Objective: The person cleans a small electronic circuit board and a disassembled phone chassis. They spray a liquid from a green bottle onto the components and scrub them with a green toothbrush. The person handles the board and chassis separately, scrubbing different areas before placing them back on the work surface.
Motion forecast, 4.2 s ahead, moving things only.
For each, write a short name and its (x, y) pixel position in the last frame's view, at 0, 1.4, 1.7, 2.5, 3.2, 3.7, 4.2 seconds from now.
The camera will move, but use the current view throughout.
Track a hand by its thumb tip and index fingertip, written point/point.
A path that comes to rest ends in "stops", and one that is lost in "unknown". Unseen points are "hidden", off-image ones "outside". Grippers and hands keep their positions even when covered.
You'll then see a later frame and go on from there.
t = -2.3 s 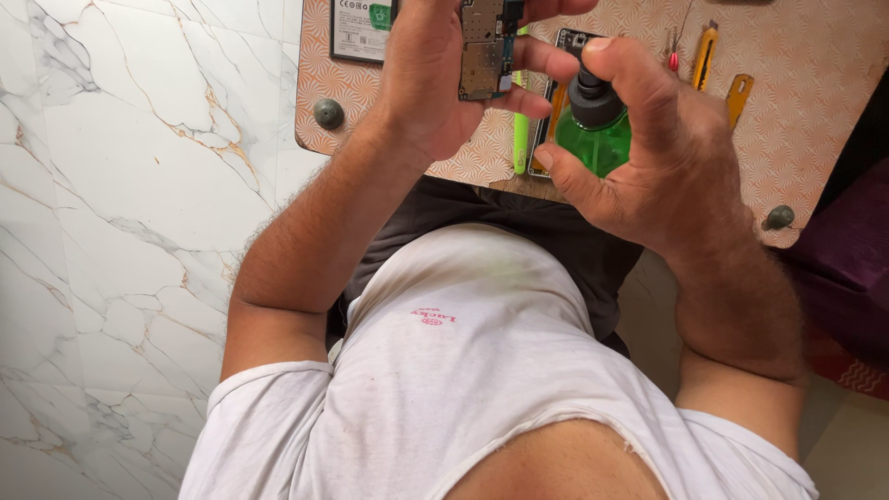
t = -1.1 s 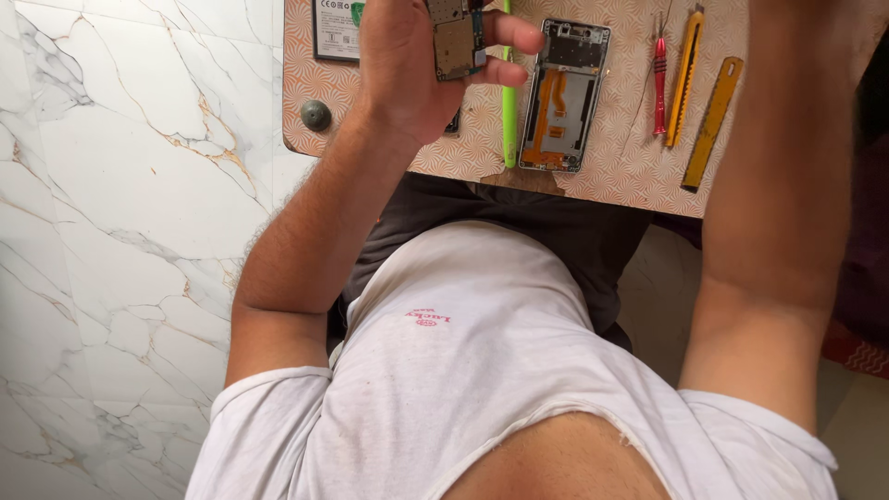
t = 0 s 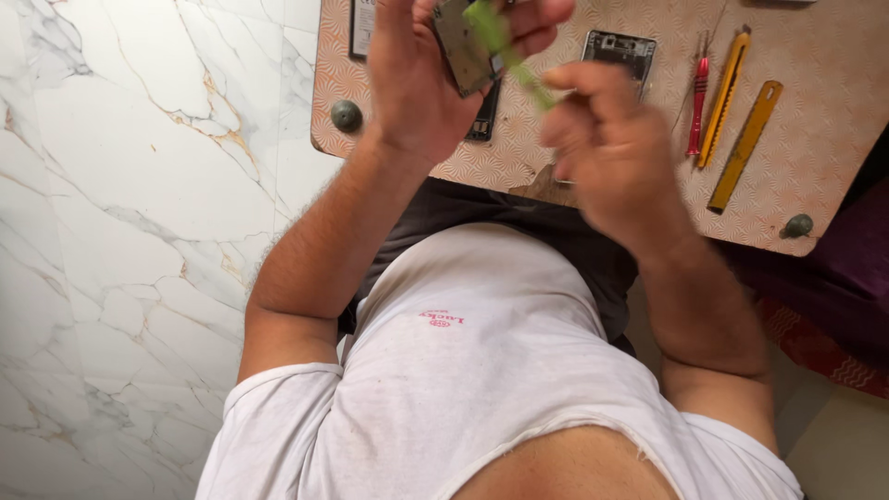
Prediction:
small circuit board: (464, 47) (492, 54) (486, 56) (503, 70) (514, 76) stops
green toothbrush: (536, 89) (564, 90) (582, 88) (600, 114) (622, 94) (638, 96) (634, 106)
left hand: outside (450, 3)/(533, 3) outside/(537, 1) outside/(556, 31) outside/(578, 46) outside/(576, 46) outside/(589, 33)
right hand: (557, 103)/(557, 78) (565, 108)/(566, 89) (575, 109)/(573, 85) (592, 131)/(606, 100) (634, 121)/(628, 99) (635, 125)/(635, 111) (644, 125)/(639, 117)

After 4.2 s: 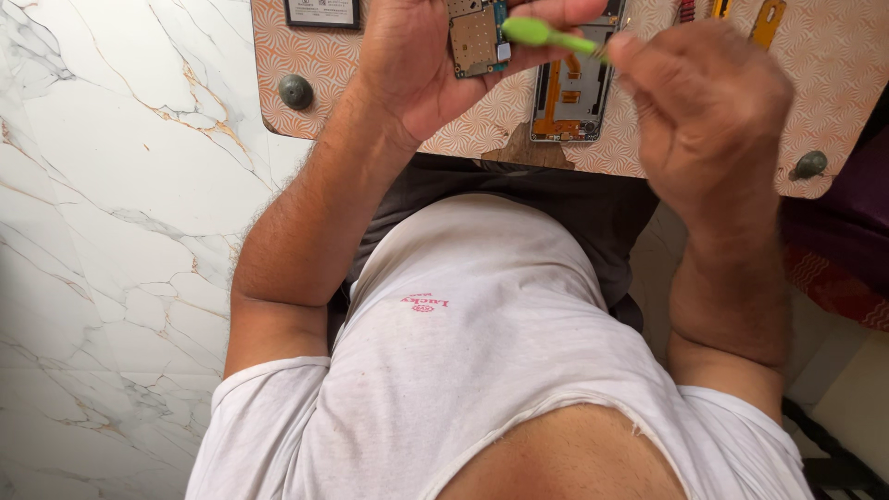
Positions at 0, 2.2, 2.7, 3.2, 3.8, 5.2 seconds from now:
small circuit board: (478, 35) hidden hidden (479, 5) (482, 16) (487, 22)
green toothbrush: (594, 50) (536, 76) (536, 80) (531, 91) (554, 40) (580, 29)
right hand: (630, 71)/(622, 62) (542, 105)/(540, 76) (539, 116)/(538, 85) (540, 110)/(543, 79) (563, 79)/(560, 45) (605, 71)/(611, 44)

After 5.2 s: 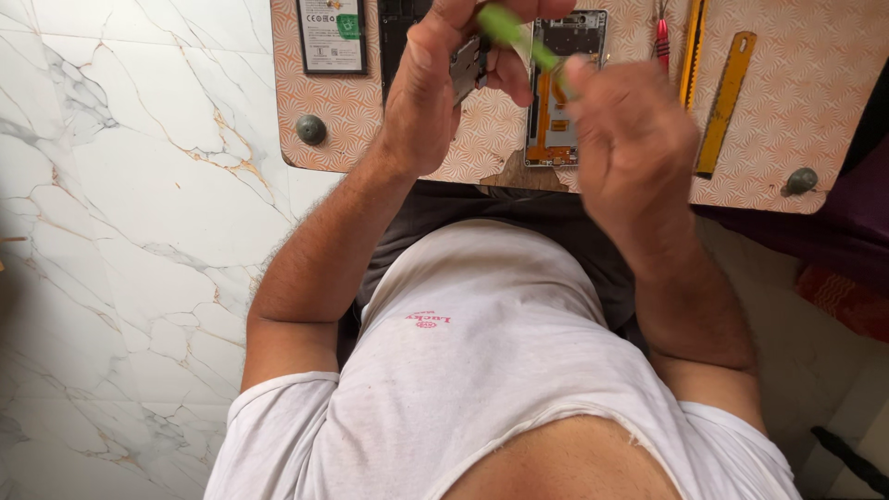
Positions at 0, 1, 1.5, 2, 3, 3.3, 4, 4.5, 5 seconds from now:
small circuit board: (467, 64) (464, 63) (475, 69) (472, 69) (470, 72) (470, 68) (473, 64) (488, 78) (482, 80)
green toothbrush: (553, 65) (555, 68) (551, 78) (540, 96) (573, 88) (573, 83) (565, 89) (574, 64) (659, 31)
left hand: (415, 64)/outside outside/(503, 19) outside/(510, 21) outside/(490, 41) outside/(512, 32) outside/(502, 41) outside/(508, 36) outside/(540, 11) outside
right hand: (579, 99)/(580, 76) (575, 102)/(578, 76) (582, 99)/(570, 75) (571, 109)/(565, 84) (597, 100)/(593, 86) (604, 102)/(596, 87) (599, 100)/(597, 85) (621, 83)/(611, 62) (672, 71)/(669, 48)

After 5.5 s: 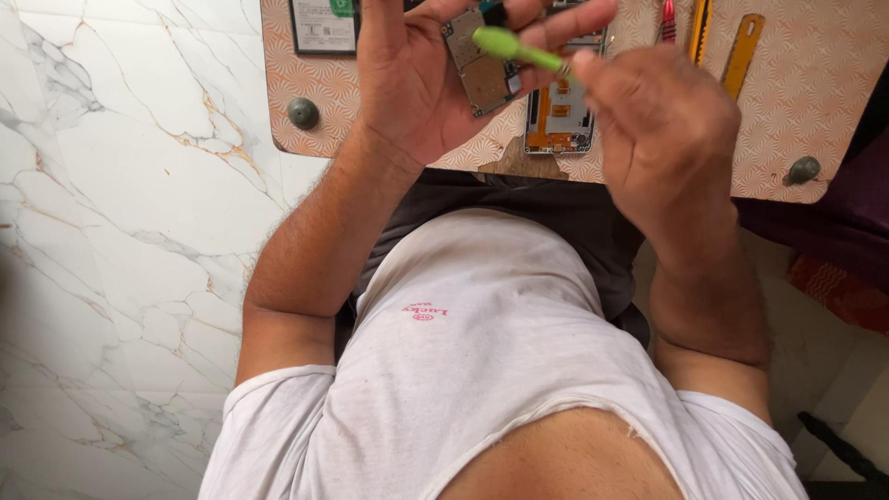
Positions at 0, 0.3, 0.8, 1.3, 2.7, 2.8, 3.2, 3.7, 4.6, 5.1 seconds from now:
small circuit board: (481, 62) (480, 61) (482, 60) (463, 50) (475, 46) (475, 41) (474, 41) (466, 39) (470, 49) (484, 55)
green toothbrush: (561, 65) (592, 47) (582, 60) (521, 109) (531, 41) (554, 25) (545, 31) (558, 42) (676, 50) (626, 59)
left hand: outside/(508, 32) outside/(515, 26) outside outside outside outside outside outside outside outside/(494, 13)
right hand: (614, 90)/(601, 68) (621, 72)/(615, 53) (610, 84)/(602, 66) (535, 127)/(532, 104) (564, 69)/(557, 36) (565, 57)/(568, 31) (569, 68)/(570, 40) (581, 79)/(577, 48) (623, 92)/(651, 56) (521, 100)/(529, 91)

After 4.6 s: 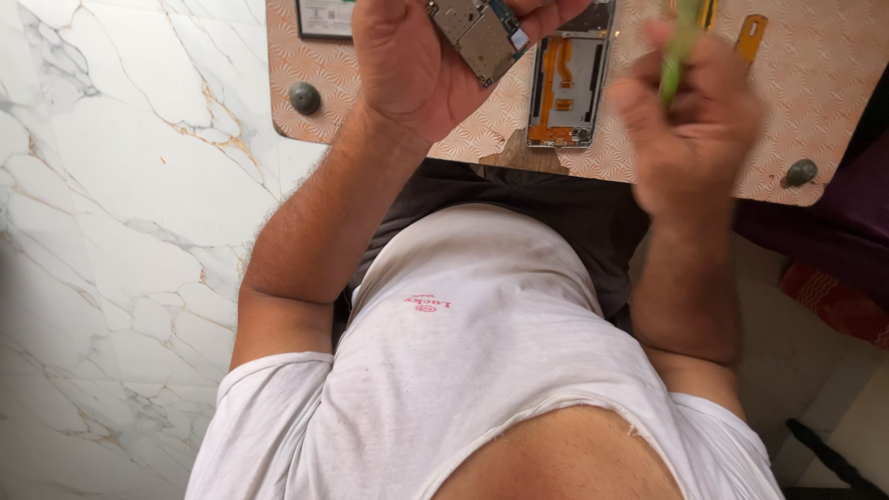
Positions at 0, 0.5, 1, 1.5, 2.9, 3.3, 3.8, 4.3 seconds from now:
small circuit board: (479, 35) (492, 42) (484, 46) (493, 63) (574, 50) (570, 56) stops
green toothbrush: (679, 44) (631, 52) (514, 157) (683, 84) (709, 73) (702, 78) stops
left hand: outside outside outside/(526, 5) (460, 3)/(519, 47) (554, 97)/(551, 81) (543, 88)/(541, 80) (535, 84)/(537, 76) (536, 85)/(536, 82)
right hand: (626, 85)/(654, 50) (526, 89)/(534, 81) (516, 83)/(523, 73) (553, 122)/(561, 108) (598, 85)/(594, 103) (586, 92)/(584, 103) (585, 90)/(585, 99) (586, 92)/(585, 107)

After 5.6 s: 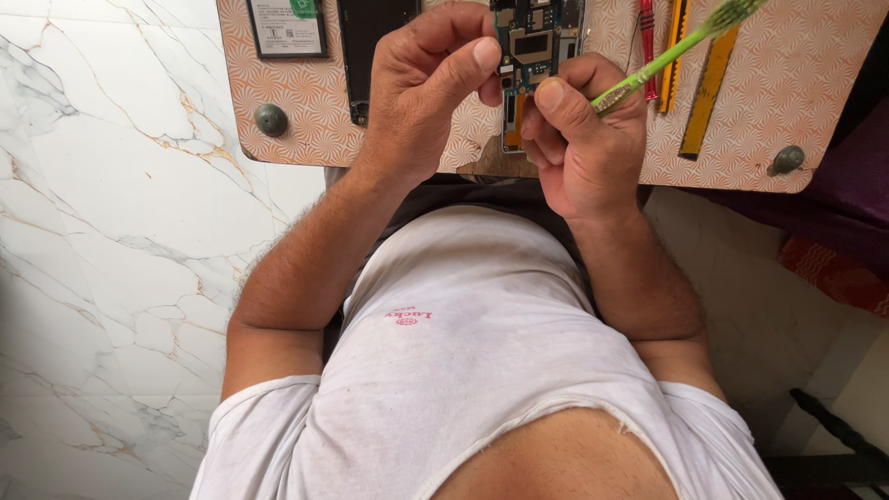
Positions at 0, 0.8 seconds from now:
small circuit board: (536, 44) (427, 41)
green toothbrush: (674, 53) (570, 65)
left hand: (486, 48)/(502, 46) outside
right hand: (556, 84)/(558, 97) (597, 120)/(541, 120)

